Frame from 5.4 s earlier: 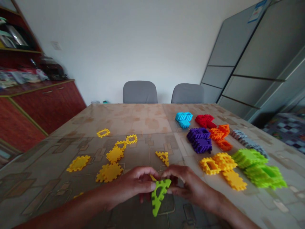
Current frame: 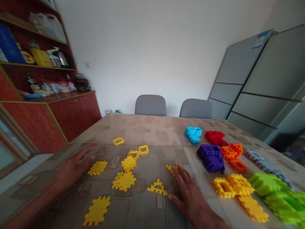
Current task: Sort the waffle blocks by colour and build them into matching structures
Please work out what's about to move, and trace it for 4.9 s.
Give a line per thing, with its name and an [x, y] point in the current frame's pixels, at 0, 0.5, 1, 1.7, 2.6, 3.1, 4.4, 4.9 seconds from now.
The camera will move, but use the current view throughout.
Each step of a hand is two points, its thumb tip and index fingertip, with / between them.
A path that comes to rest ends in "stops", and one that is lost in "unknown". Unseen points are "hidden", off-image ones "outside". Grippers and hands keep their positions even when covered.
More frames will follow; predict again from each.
yellow triangular waffle block: [157, 188] [157, 188] [157, 188] [157, 188] [157, 188] [157, 188] [160, 200] [160, 180]
yellow triangular waffle block: [172, 170] [152, 181] [152, 181] [152, 181] [152, 181] [152, 181] [157, 186] [161, 171]
yellow square window block: [118, 141] [118, 141] [120, 141] [126, 158] [147, 217] outside [147, 222] [148, 221]
yellow square window block: [143, 149] [143, 149] [143, 149] [160, 168] [171, 165] [174, 179] [147, 219] [148, 219]
yellow solid square waffle block: [98, 168] [116, 175] [113, 177] stops
left hand: [98, 153]/[96, 149] [119, 162]/[122, 155] [122, 143]/[120, 139] [122, 162]/[125, 156] [131, 187]/[141, 179] outside/[157, 226] outside/[155, 201] outside/[156, 200]
right hand: [172, 195]/[171, 170] [168, 173]/[162, 166] [145, 158]/[141, 152] [171, 172]/[164, 171] [174, 167]/[168, 158] [176, 187]/[169, 168] [163, 214]/[155, 176] [162, 182]/[159, 170]

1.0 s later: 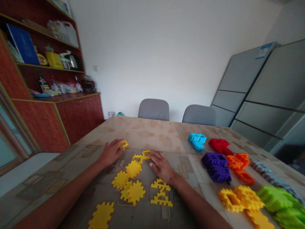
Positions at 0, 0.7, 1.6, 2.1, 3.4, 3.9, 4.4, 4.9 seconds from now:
yellow triangular waffle block: [162, 199] [162, 199] [162, 199] [162, 199] [165, 209] [165, 188] stops
yellow triangular waffle block: [161, 185] [161, 185] [161, 185] [161, 185] [163, 194] [166, 178] stops
yellow square window block: [124, 144] [130, 162] [152, 227] outside outside stops
yellow square window block: [147, 154] [164, 175] [175, 172] [179, 187] outside stops
left hand: [126, 147]/[125, 142] [127, 166]/[129, 160] [135, 193]/[146, 186] outside outside/[159, 211] outside/[161, 209] [132, 176]/[138, 166] [143, 164]/[144, 157]
right hand: [150, 163]/[145, 157] [176, 179]/[169, 178] [179, 175]/[173, 165] [181, 196]/[173, 175] [168, 225]/[160, 183] [167, 190]/[164, 177] [163, 196]/[157, 197] [164, 192]/[159, 193]

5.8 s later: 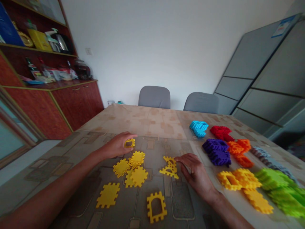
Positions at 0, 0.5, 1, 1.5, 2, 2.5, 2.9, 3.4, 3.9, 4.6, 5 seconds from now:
yellow square window block: [156, 207] [156, 207] [156, 207] [156, 208] [157, 210] [205, 172] [233, 178] [233, 179] [232, 180] [231, 181] [235, 178]
yellow square window block: [156, 206] [156, 206] [156, 206] [156, 207] [157, 208] [205, 171] [234, 178] [234, 179] [233, 180] [233, 181] [238, 178]
yellow square window block: [129, 144] [166, 178] [158, 201] [156, 205] [157, 207] [206, 169] [237, 177] [237, 178] [236, 179] [236, 181] [240, 178]
left hand: [135, 148]/[138, 137] [165, 171]/[168, 156] [145, 140]/[147, 135] [150, 151]/[152, 146] [152, 154]/[153, 151] [152, 156]/[154, 153] [157, 165]/[161, 163] [154, 166]/[158, 164] [151, 163]/[155, 160] [151, 166]/[155, 162] [154, 169]/[158, 166]
right hand: [180, 163]/[173, 162] [163, 195]/[164, 165] [156, 220]/[157, 191] outside/[155, 200] outside/[158, 200] [211, 182]/[205, 168] [240, 185]/[225, 167] [243, 187]/[225, 169] [239, 188]/[221, 170] [232, 190]/[217, 173] [258, 180]/[245, 164]

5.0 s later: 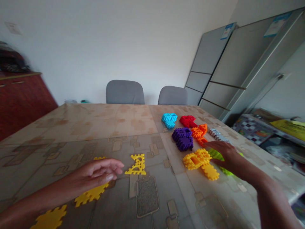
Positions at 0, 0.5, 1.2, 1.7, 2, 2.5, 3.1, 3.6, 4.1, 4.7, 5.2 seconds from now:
yellow triangular waffle block: [136, 170] [136, 170] [136, 170] [136, 170] [136, 170] [130, 173] [131, 186] [137, 190] [136, 190] [136, 190] [140, 187]
yellow triangular waffle block: [139, 159] [139, 159] [139, 159] [139, 159] [139, 159] [139, 159] [139, 159] [137, 171] [139, 171] [141, 169] [131, 199]
yellow solid square waffle block: [70, 187] [70, 187] [70, 187] [70, 187] [70, 187] [70, 187] [74, 185] [76, 186] [77, 186] hidden hidden
left hand: [113, 175]/[122, 168] [115, 175]/[124, 170] [116, 176]/[124, 171] [112, 175]/[122, 169] [97, 155]/[104, 150] [86, 185]/[97, 161] [88, 178]/[98, 166] [90, 177]/[98, 166] [88, 180]/[97, 163] [86, 178]/[96, 172] [92, 197]/[105, 186]
right hand: [211, 156]/[202, 146] [208, 162]/[196, 149] [196, 167]/[185, 155] [193, 167]/[182, 157] [182, 166]/[174, 155] [139, 186]/[130, 169] [136, 185]/[129, 171] [142, 173]/[138, 172] [142, 175]/[139, 168] [144, 171]/[142, 165] [146, 180]/[140, 174]

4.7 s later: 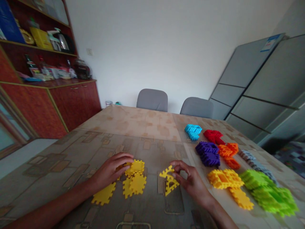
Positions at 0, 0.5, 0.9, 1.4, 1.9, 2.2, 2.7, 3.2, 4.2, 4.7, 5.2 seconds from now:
yellow triangular waffle block: [171, 184] [170, 186] [173, 186] [162, 189] [161, 193] [169, 195] [171, 193] [174, 197] [189, 210] [189, 210] [194, 218]
yellow triangular waffle block: [167, 172] [159, 195] [159, 195] [158, 193] [159, 196] [167, 197] [170, 195] [173, 199] [189, 212] [189, 212] [193, 221]
yellow solid square waffle block: [242, 198] [242, 198] [242, 198] [242, 198] [242, 198] [242, 198] [242, 198] [242, 198] [242, 198] [240, 200] [229, 199]
left hand: [128, 165]/[134, 163] [132, 181]/[141, 176] [131, 179]/[140, 171] [132, 178]/[140, 171] unknown
right hand: [172, 174]/[170, 167] [173, 182]/[168, 175] [175, 191]/[171, 185] [162, 198]/[160, 187] [164, 199]/[159, 189] [172, 198]/[165, 190] [176, 194]/[168, 189] [176, 195]/[172, 195] [244, 191]/[249, 185] [236, 199]/[246, 189] [225, 199]/[240, 185]

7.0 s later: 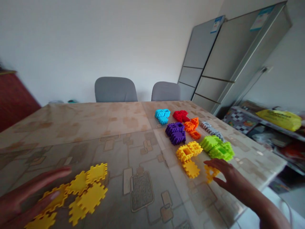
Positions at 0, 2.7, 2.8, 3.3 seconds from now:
green triangular waffle block: hidden [221, 146] [211, 142] hidden
yellow triangular waffle block: [211, 172] [200, 165] stops
yellow triangular waffle block: [211, 174] [199, 167] stops
right hand: [215, 175]/[204, 164] [218, 146]/[215, 141] [211, 144]/[208, 134] [206, 145]/[199, 135]

